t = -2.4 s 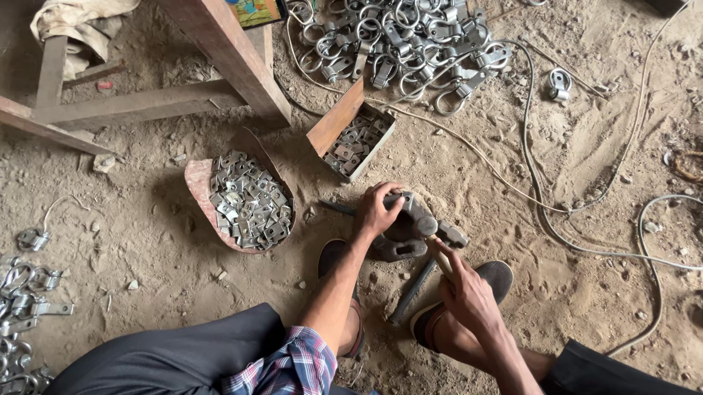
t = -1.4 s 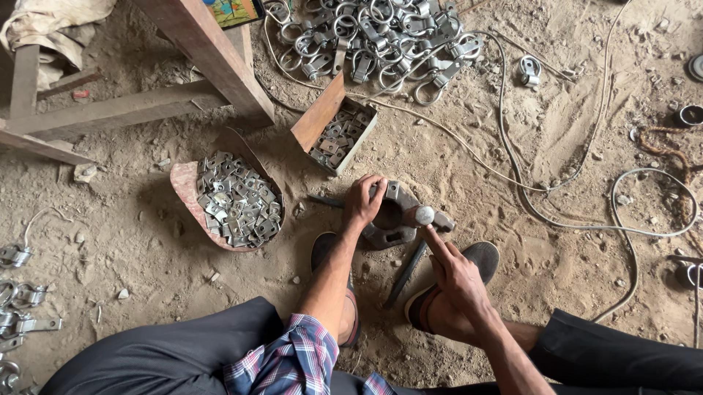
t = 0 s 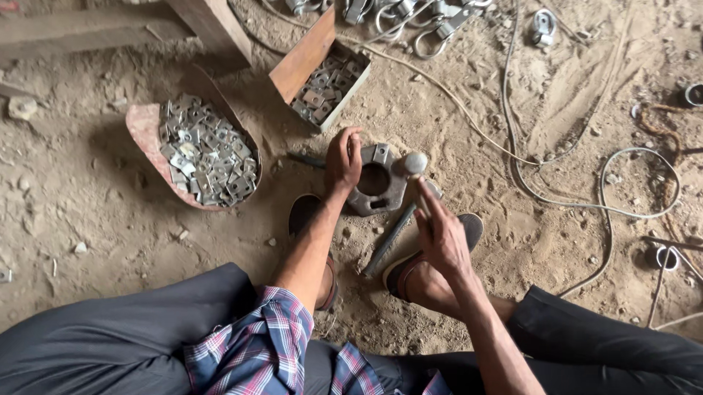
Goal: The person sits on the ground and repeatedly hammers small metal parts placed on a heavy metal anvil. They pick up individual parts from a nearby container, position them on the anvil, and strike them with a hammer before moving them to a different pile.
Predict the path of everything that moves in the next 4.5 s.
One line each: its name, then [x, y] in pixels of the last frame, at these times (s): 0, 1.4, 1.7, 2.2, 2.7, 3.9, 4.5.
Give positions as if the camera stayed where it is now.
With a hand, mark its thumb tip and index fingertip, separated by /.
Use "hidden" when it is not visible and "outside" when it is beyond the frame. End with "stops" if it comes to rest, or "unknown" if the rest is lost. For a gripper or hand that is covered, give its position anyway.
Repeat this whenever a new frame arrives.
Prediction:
wooden-handled hammer: [420, 184] [415, 135] [393, 153] [389, 153] [391, 184] [417, 232] [396, 191]
small metal plate with a hole: [380, 155] [380, 155] [378, 152] [375, 147] [372, 142] [353, 136] [358, 136]
left hand: [355, 134]/[359, 131] [339, 134]/[331, 108] [343, 137]/[335, 110] [365, 150]/[371, 133] [370, 152]/[373, 143] [355, 132]/[355, 123] [352, 132]/[355, 123]
right hand: [417, 212]/[421, 182] [410, 170]/[427, 133] [396, 183]/[395, 149] [392, 189]/[393, 148] [396, 214]/[396, 180] [410, 253]/[442, 215] [397, 210]/[407, 215]

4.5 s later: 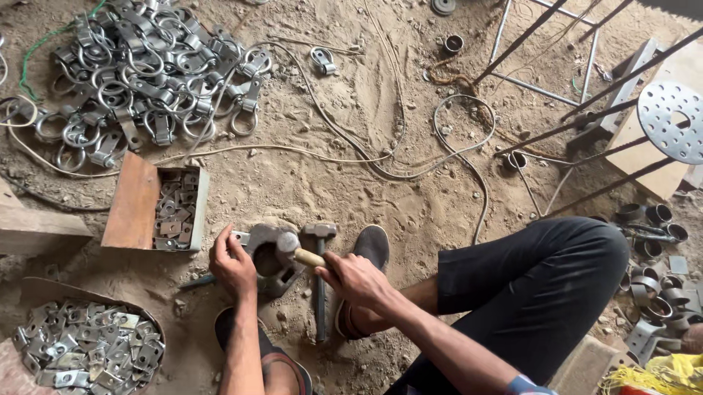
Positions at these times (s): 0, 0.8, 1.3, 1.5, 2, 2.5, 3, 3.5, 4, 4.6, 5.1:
wooden-handled hammer: [304, 256] [312, 251] [307, 253] [305, 258] [306, 260] [307, 257] [306, 259] [306, 260] [289, 259] [303, 259] [301, 260]
left hand: [233, 235]/[231, 226] [260, 233]/[244, 226] [249, 231]/[241, 225] [247, 230]/[240, 224] [252, 230]/[243, 228] [250, 230]/[242, 228] [251, 230]/[242, 228] [250, 231]/[243, 229] [241, 225]/[233, 221] [246, 229]/[234, 224] [246, 229]/[242, 224]

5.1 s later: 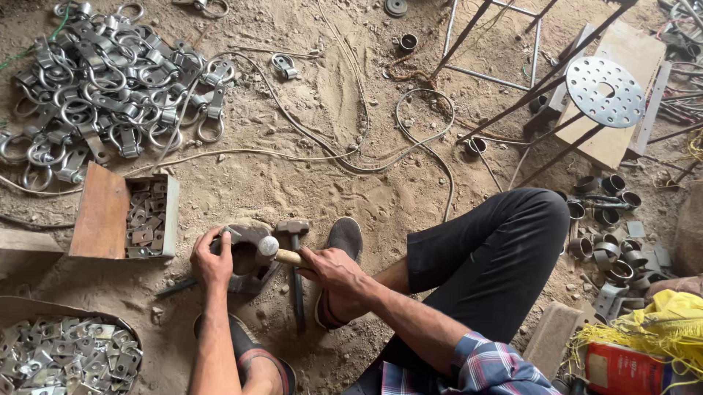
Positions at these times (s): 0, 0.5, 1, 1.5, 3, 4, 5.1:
wooden-handled hammer: [282, 256] [284, 255] [279, 251] [284, 253] [280, 245] [237, 229] [262, 227]
left hand: [226, 232]/[222, 229] [229, 232]/[218, 229] [220, 230]/[212, 226] [227, 243]/[222, 225] [198, 236]/[201, 223] [204, 237]/[198, 224] [198, 240]/[197, 225]
right hand: [297, 273]/[303, 257] [299, 273]/[307, 257] [296, 268]/[302, 255] [299, 271]/[307, 258] [298, 262]/[279, 233] [261, 245]/[228, 224] [280, 243]/[260, 221]

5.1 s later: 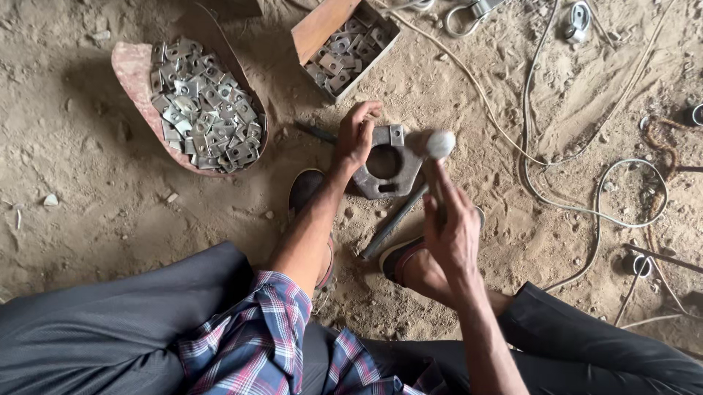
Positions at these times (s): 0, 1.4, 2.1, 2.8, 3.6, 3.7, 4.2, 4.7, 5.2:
wooden-handled hammer: [435, 169] [416, 186] [417, 185] [420, 187] [406, 143] [405, 138] [416, 181] stops
left hand: [370, 116]/[380, 104] [382, 145]/[399, 125] [387, 135]/[386, 127] [388, 137]/[397, 104] [359, 115]/[370, 83] [362, 116]/[372, 87] [383, 136]/[393, 106] [357, 76]/[352, 28] [353, 84]/[326, 61]
right hand: [430, 196]/[440, 163] [414, 219]/[420, 178] [417, 217]/[423, 179] [415, 222]/[432, 184] [397, 171]/[410, 134] [396, 170]/[407, 133] [406, 215]/[422, 176] [414, 217]/[427, 178] [414, 215]/[426, 181]

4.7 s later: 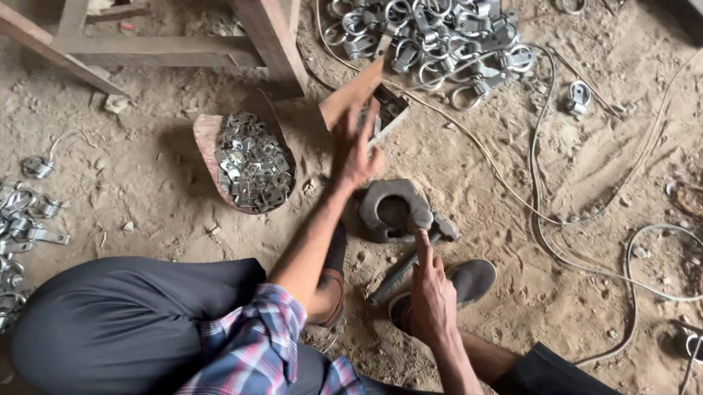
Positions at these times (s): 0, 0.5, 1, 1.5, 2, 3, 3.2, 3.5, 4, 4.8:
left hand: [373, 143]/[366, 107] [376, 150]/[356, 133] [395, 138]/[371, 116] [402, 131]/[386, 106] [394, 133]/[382, 108] [382, 150]/[376, 112] [378, 157]/[354, 126] [369, 151]/[362, 159] [355, 150]/[348, 128] [374, 170]/[349, 126]

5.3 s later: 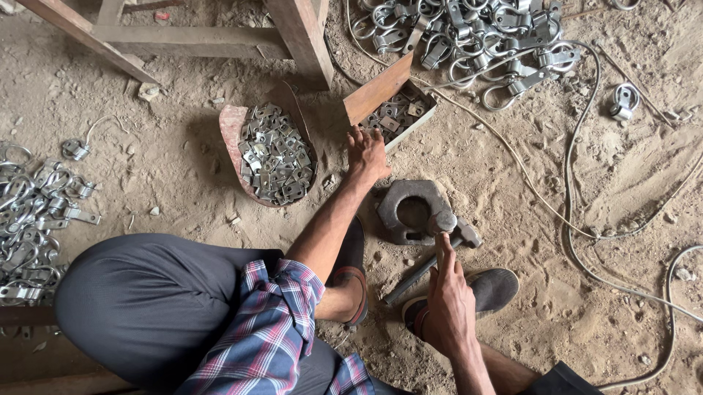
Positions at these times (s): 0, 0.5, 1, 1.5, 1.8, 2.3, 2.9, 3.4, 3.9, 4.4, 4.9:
left hand: [391, 170]/[372, 126] [389, 172]/[371, 125] [388, 172]/[371, 124] [389, 171]/[371, 123] [388, 171]/[372, 124] [388, 171]/[372, 122] [389, 172]/[372, 123] [391, 171]/[372, 123] [387, 173]/[374, 123] [380, 155]/[373, 124] [378, 157]/[372, 128]

